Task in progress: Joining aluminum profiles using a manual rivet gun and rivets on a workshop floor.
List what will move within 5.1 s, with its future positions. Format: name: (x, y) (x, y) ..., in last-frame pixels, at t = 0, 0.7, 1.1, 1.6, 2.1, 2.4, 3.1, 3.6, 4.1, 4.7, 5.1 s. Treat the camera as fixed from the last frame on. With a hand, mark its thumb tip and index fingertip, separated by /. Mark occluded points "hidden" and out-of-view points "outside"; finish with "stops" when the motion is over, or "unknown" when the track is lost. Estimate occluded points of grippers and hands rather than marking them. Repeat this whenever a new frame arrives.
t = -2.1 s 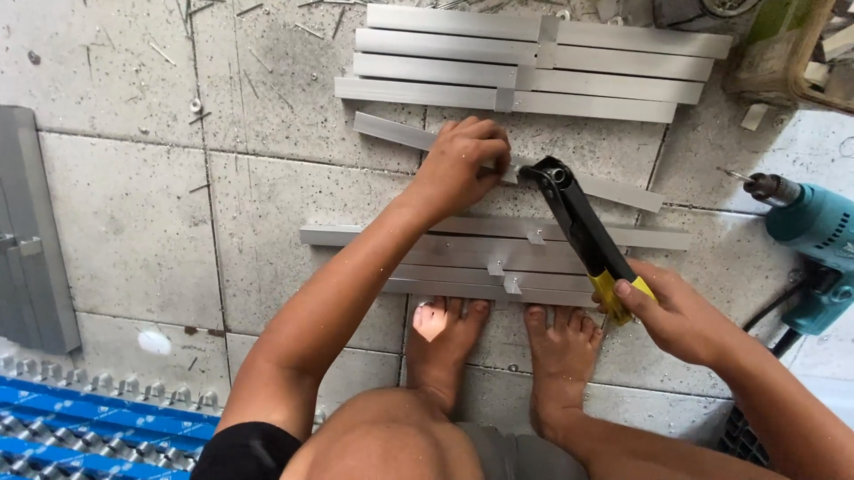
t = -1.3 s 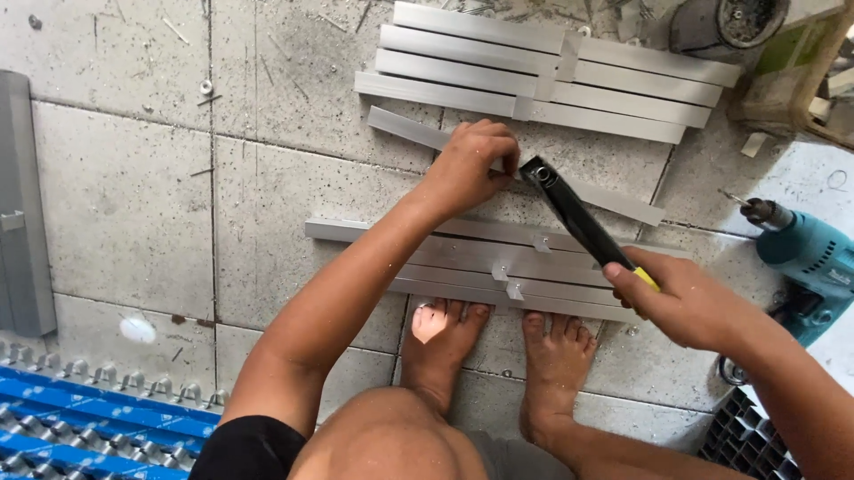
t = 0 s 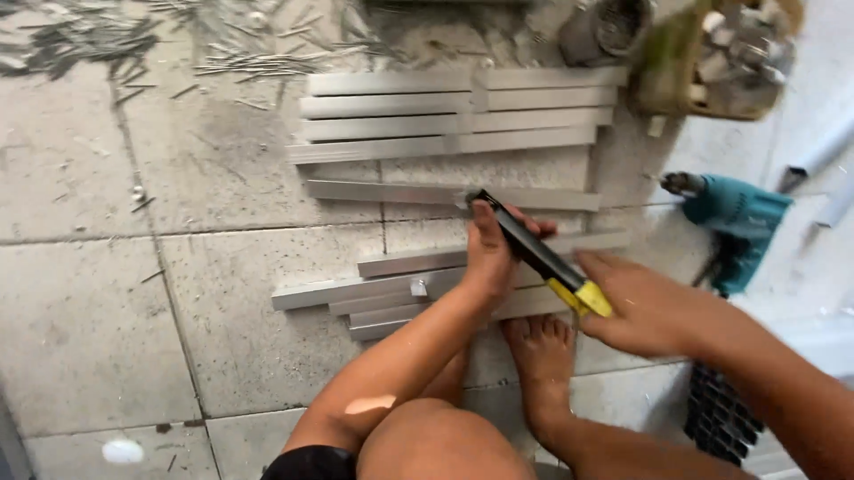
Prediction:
black rivet gun with yellow grips: (536, 255) (530, 250) (529, 251) (544, 248) (477, 282) (466, 331) (471, 337) (530, 320) (544, 295) (589, 201) (580, 220)
aluminum profile with bracket: (454, 196) (472, 201) (483, 209) (510, 258) stops
aluminum profile with bracket: (448, 144) (448, 144) (448, 144) (448, 144) (448, 144) (448, 144) (448, 144) (448, 144) (448, 144) (462, 154) (458, 174)
silver blind rivet: hidden hidden hidden hidden hidden hidden hidden hidden (570, 242) (521, 138) (515, 161)
left hand: (471, 196)/(522, 216) (469, 198)/(526, 221) (478, 196)/(524, 218) (495, 205)/(544, 229) (482, 300)/(443, 269) (473, 347)/(451, 321) (484, 358)/(461, 331) (523, 349)/(525, 311) (545, 331)/(537, 276) (452, 168)/(458, 150) (452, 176)/(458, 178)
right hand: (566, 320)/(569, 276) (545, 309)/(558, 283) (553, 316)/(575, 303) (558, 301)/(572, 298) (581, 216)/(578, 210) outside outside (539, 287)/(542, 280) (567, 266)/(548, 243) (591, 283)/(577, 246) (586, 294)/(574, 262)

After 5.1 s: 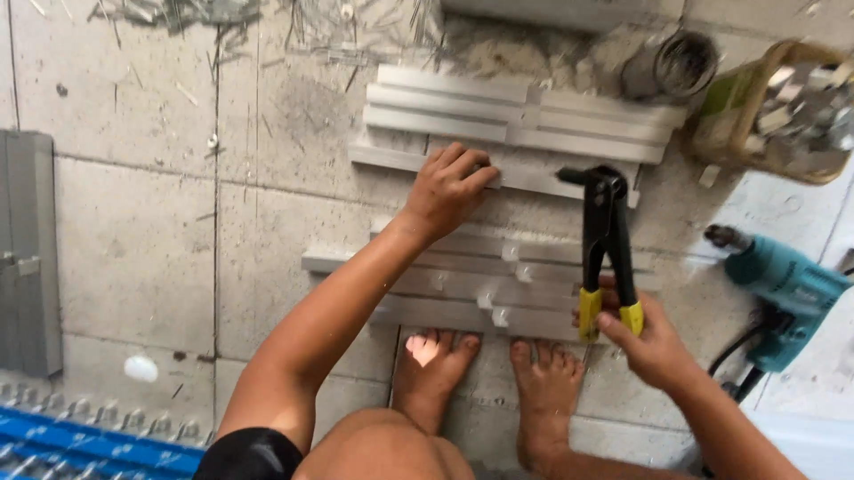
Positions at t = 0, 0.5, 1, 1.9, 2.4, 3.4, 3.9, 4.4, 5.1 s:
black rivet gun with yellow grips: (606, 243) (571, 261) (562, 265) (560, 260) (558, 271) (554, 278) (450, 220) (448, 293) (549, 310)
aluminum profile with bracket: (494, 176) (499, 208) (500, 210) (495, 209) (496, 220) (497, 240) (502, 224) stops
silver blind rivet: (551, 173) (508, 206) (497, 213) hidden hidden hidden hidden hidden hidden
left hand: (486, 174)/(491, 175) (492, 216)/(490, 213) (495, 217)/(493, 214) (520, 195)/(555, 225) (504, 208)/(552, 232) (511, 221)/(544, 242) (456, 236)/(433, 216) (466, 324)/(447, 275) (529, 339)/(525, 302)
right hand: (598, 316)/(593, 285) (584, 329)/(575, 308) (585, 311)/(571, 311) (572, 324)/(588, 310) (576, 331)/(590, 310) (577, 328)/(587, 326) (570, 143)/(563, 149) unknown

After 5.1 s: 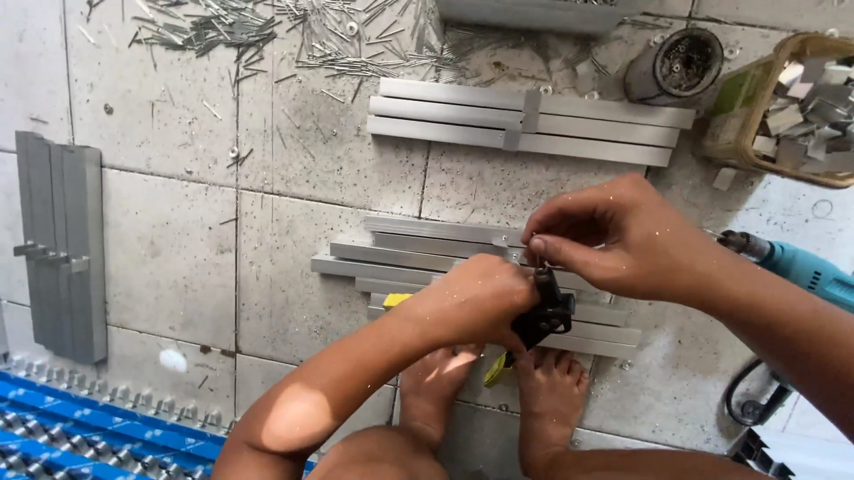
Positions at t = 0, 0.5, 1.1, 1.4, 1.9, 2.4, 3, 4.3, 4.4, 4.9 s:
black rivet gun with yellow grips: (540, 317) (572, 227) (633, 218) (593, 248) (579, 243) (575, 226) (570, 239) (580, 243) (568, 224) (417, 242)
aluminum profile with bracket: (515, 140) (515, 140) (514, 181) (518, 188) (516, 190) (508, 182) (500, 182) (515, 215) stops
silver blind rivet: (539, 260) (490, 148) (575, 149) (523, 193) hidden hidden hidden hidden hidden hidden
left hand: (519, 345)/(517, 308) (594, 198)/(565, 219) (508, 181)/(505, 166) (504, 197)/(503, 197) (513, 196)/(509, 193) (514, 217)/(502, 207) (512, 186)/(561, 204) (538, 185)/(582, 219) (575, 218)/(560, 194) (425, 267)/(414, 234)
right hand: (534, 252)/(526, 250) (572, 350)/(554, 270) (620, 305)/(616, 263) (610, 315)/(599, 282) (610, 283)/(597, 292) (580, 279)/(604, 272) (596, 317)/(606, 286) (591, 299)/(613, 297) (608, 297)/(625, 280) unknown

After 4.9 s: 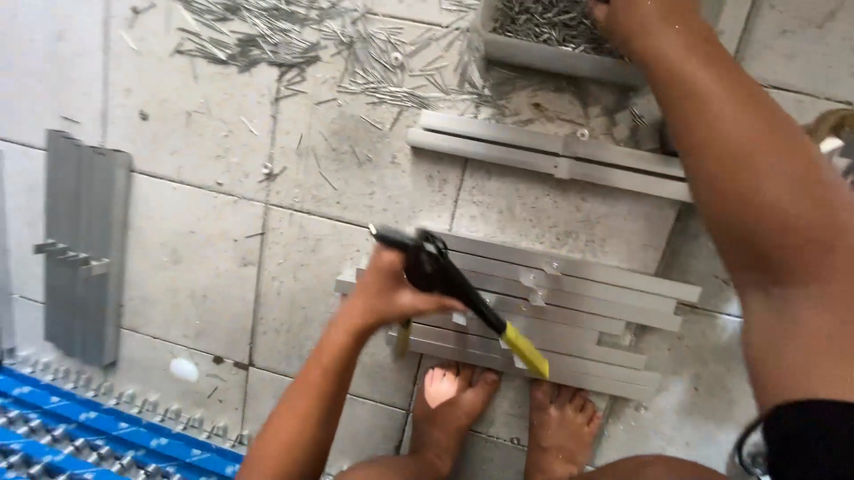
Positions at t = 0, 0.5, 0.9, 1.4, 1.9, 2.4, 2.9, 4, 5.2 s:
black rivet gun with yellow grips: (454, 287) (515, 312) (581, 351) (638, 287) (684, 289) (626, 294) (627, 287) (606, 272) (609, 288)
aluminum profile with bracket: (559, 165) (559, 165) (559, 165) (559, 165) (561, 174) (553, 217) (553, 215) (544, 215) (542, 222)
silver blind rivet: hidden hidden (588, 294) (570, 209) (634, 195) (563, 224) (565, 223) hidden hidden
left hand: (461, 312)/(450, 277) (518, 343)/(520, 300) (559, 372)/(566, 332) (682, 320)/(650, 291) (556, 180)/(556, 164) (538, 228)/(542, 216) (542, 226)/(545, 229) (537, 238)/(536, 222) (558, 221)/(598, 244)

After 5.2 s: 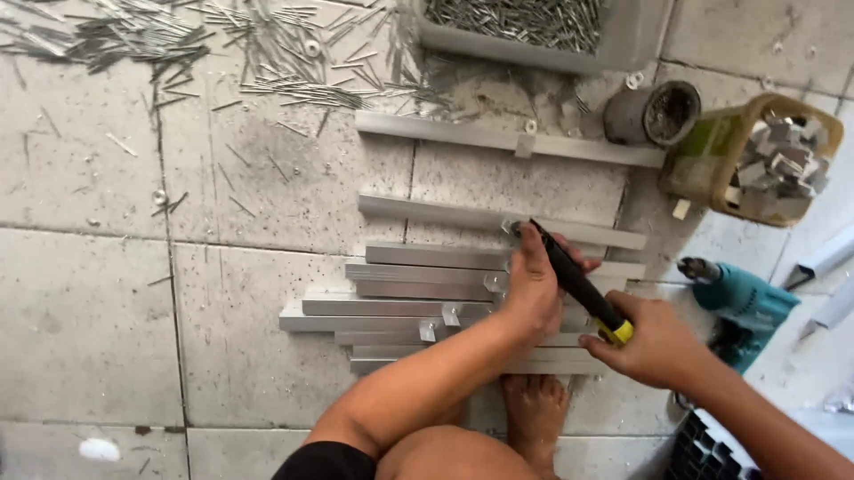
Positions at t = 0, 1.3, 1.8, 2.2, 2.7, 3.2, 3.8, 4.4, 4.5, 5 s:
black rivet gun with yellow grips: (574, 280) (430, 340) (487, 396) (512, 410) (506, 402) (514, 372) (651, 254) (619, 220) (612, 214) (586, 209)
silver blind rivet: hidden hidden hidden hidden (510, 429) (529, 365) (578, 160) (561, 149) (551, 147) hidden
left hand: (521, 223)/(560, 238) (449, 378)/(429, 339) (493, 446)/(455, 407) (516, 441)/(478, 408) (493, 414)/(488, 392) (487, 395)/(487, 374) (731, 263)/(674, 261) (525, 155)/(523, 142) (522, 155)/(520, 146) (521, 148)/(522, 145)
right hand: (584, 334)/(605, 325) (579, 7)/outside unknown

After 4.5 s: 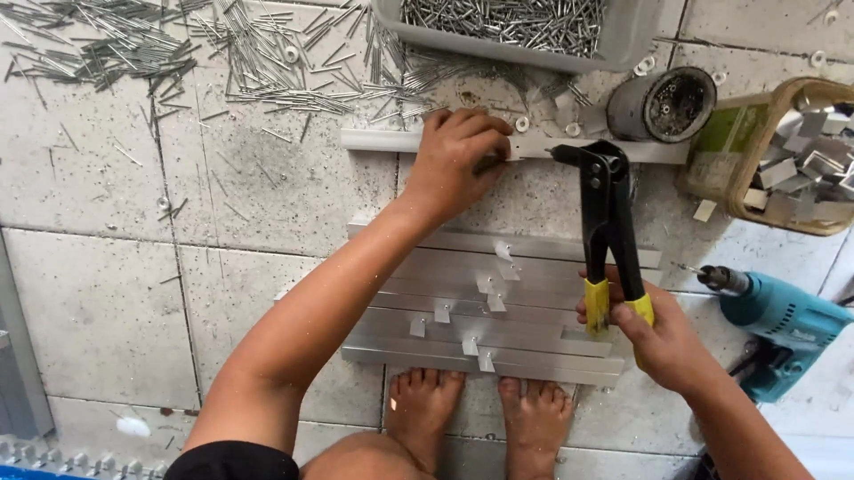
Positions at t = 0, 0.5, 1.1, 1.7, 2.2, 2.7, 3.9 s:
black rivet gun with yellow grips: (610, 227) (581, 220) (584, 201) (580, 211) (573, 214) (586, 234) (577, 231)
left hand: (508, 161)/(504, 153) (508, 154)/(507, 152) (546, 196)/(531, 179) (530, 139)/(580, 173) (504, 148)/(567, 179) (588, 121)/(618, 190) (542, 153)/(590, 205)
right hand: (615, 306)/(587, 274) (609, 275)/(583, 286) (590, 274)/(608, 264) (584, 284)/(609, 277) (590, 280)/(609, 272) (567, 306)/(579, 289) (558, 315)/(590, 314)

